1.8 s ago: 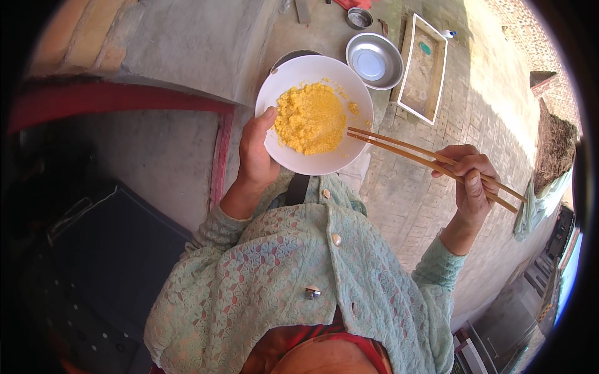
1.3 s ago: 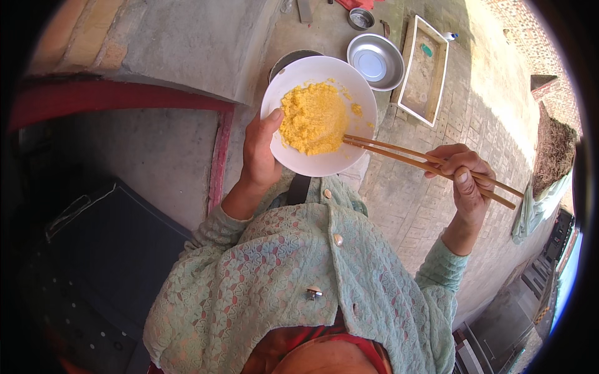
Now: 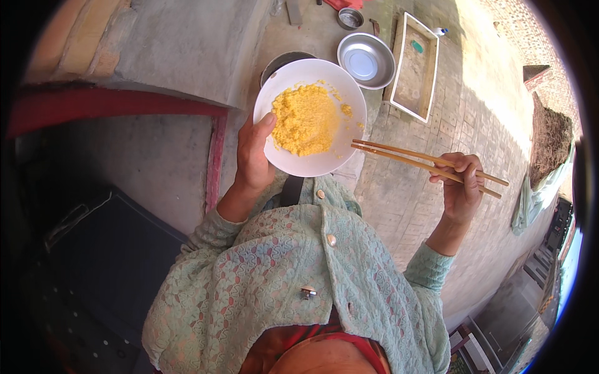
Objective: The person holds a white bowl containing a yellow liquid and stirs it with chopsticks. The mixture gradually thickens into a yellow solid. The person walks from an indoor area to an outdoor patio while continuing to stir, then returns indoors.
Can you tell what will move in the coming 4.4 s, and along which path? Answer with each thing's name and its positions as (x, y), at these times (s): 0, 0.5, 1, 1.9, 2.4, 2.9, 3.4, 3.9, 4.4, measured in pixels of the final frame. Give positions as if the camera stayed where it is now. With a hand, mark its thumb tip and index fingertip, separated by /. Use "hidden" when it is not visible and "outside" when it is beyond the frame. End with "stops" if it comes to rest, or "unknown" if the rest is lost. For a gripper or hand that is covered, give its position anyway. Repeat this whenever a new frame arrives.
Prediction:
white bowl of yellow mixture: (310, 118) (309, 115) (314, 121) (321, 125) (317, 125) stops
pair of wooden chopsticks: (430, 163) (444, 172) (435, 159) (397, 155) (391, 153) (409, 159) (419, 157) (399, 163) (391, 135)
left hand: (267, 116)/(282, 97) (266, 115)/(283, 100) (269, 113)/(291, 103) (276, 115)/(301, 108) (271, 114)/(298, 108) (273, 114)/(297, 105) stops
right hand: (476, 164)/(456, 166) (475, 166)/(462, 167) (490, 170)/(464, 167) (424, 150)/(401, 152) (419, 150)/(398, 152) (438, 156)/(417, 158) (457, 161)/(436, 160) (434, 175)/(414, 173) (429, 143)/(408, 141)

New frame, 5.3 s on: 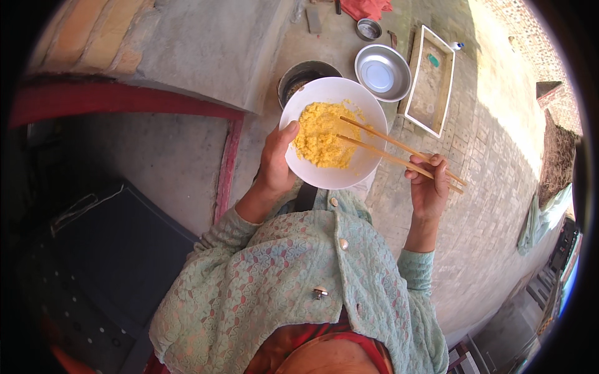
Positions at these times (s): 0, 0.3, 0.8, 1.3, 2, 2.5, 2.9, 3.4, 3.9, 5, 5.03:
pair of wooden chopsticks: (402, 155) (409, 172) (405, 172) (403, 170) (455, 174) (421, 171) (398, 156) (408, 162) (402, 164) (390, 164) (390, 164)
right hand: (447, 165)/(431, 163) (453, 178)/(435, 177) (448, 180)/(430, 178) (444, 176)/(427, 174) (483, 184)/(472, 181) (445, 180)/(427, 176) (436, 157)/(416, 160) (448, 169)/(426, 169) (447, 171)/(425, 171) (429, 173)/(414, 172) (429, 173)/(414, 172)

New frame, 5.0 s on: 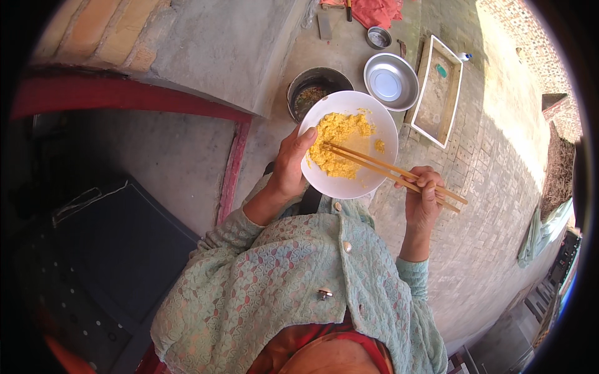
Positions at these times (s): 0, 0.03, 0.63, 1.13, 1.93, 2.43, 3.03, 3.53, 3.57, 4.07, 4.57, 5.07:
pair of wooden chopsticks: (396, 174) (396, 174) (397, 175) (448, 206) (405, 176) (419, 173) (430, 184) (415, 171) (419, 171) (417, 168) (420, 173) (411, 171)
right hand: (433, 184)/(419, 183) (433, 184)/(419, 183) (441, 188)/(425, 186) (464, 201)/(457, 199) (430, 188)/(412, 182) (448, 189)/(427, 179) (454, 192)/(434, 187) (446, 172)/(427, 173) (448, 173)/(429, 174) (444, 172)/(426, 171) (447, 182)/(429, 175) (446, 179)/(426, 174)

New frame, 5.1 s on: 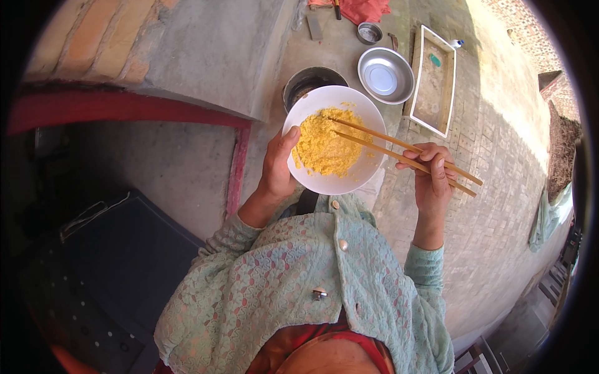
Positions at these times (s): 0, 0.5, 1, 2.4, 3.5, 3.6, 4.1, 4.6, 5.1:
pair of wooden chopsticks: (406, 154) (401, 184) (406, 167) (394, 158) (381, 166) (382, 166) (429, 171) (479, 182) (405, 174)
right hand: (443, 159)/(422, 156) (429, 191)/(410, 188) (451, 172)/(434, 170) (440, 161)/(424, 160) (425, 167)/(409, 167) (426, 168)/(410, 169) (471, 186)/(459, 183) (503, 206)/(493, 202) (436, 172)/(416, 176)

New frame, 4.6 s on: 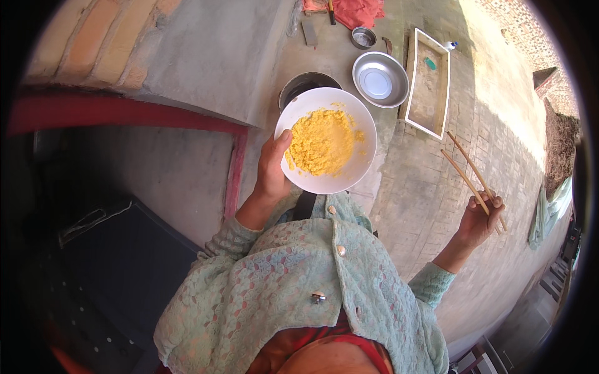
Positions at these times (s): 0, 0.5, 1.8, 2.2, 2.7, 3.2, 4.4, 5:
pair of wooden chopsticks: (475, 183) (401, 177) (382, 173) (413, 141) (397, 149) (395, 158) stops
right hand: (501, 206)/(490, 202) (432, 174)/(412, 179) (409, 187)/(393, 182) (450, 155)/(430, 150) (444, 147)/(422, 147) (437, 151)/(422, 153) (422, 166)/(410, 163) (436, 169)/(417, 166)

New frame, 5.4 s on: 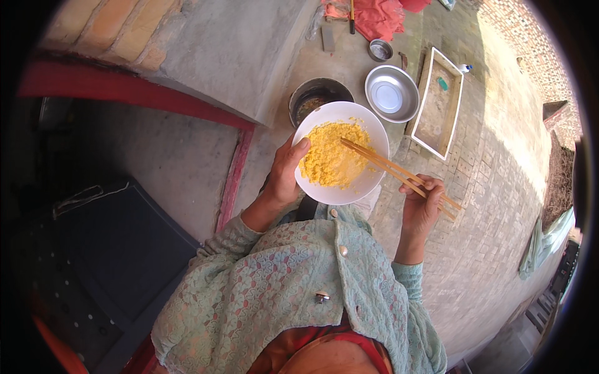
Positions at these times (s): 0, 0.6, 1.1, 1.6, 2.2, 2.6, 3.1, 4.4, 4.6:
white bowl of yellow mixture: (341, 152) (337, 152) (324, 142) (322, 141) (329, 143) (334, 147) stops
pair of wooden chopsticks: (401, 175) (401, 176) (437, 194) (436, 193) (430, 191) (413, 178) (414, 180) (394, 171) (404, 173)
left hand: (303, 141)/(321, 130) (299, 140)/(319, 130) (283, 131)/(304, 122) (279, 130)/(299, 120) (287, 132)/(307, 122) (295, 136)/(314, 126) (293, 135)/(315, 127) unknown
right hand: (443, 190)/(427, 185) (444, 192)/(428, 189) (463, 211)/(453, 206) (460, 205)/(449, 201) (470, 208)/(455, 206) (435, 195)/(421, 186) (447, 196)/(431, 190) (429, 182)/(416, 180) (443, 187)/(429, 183)

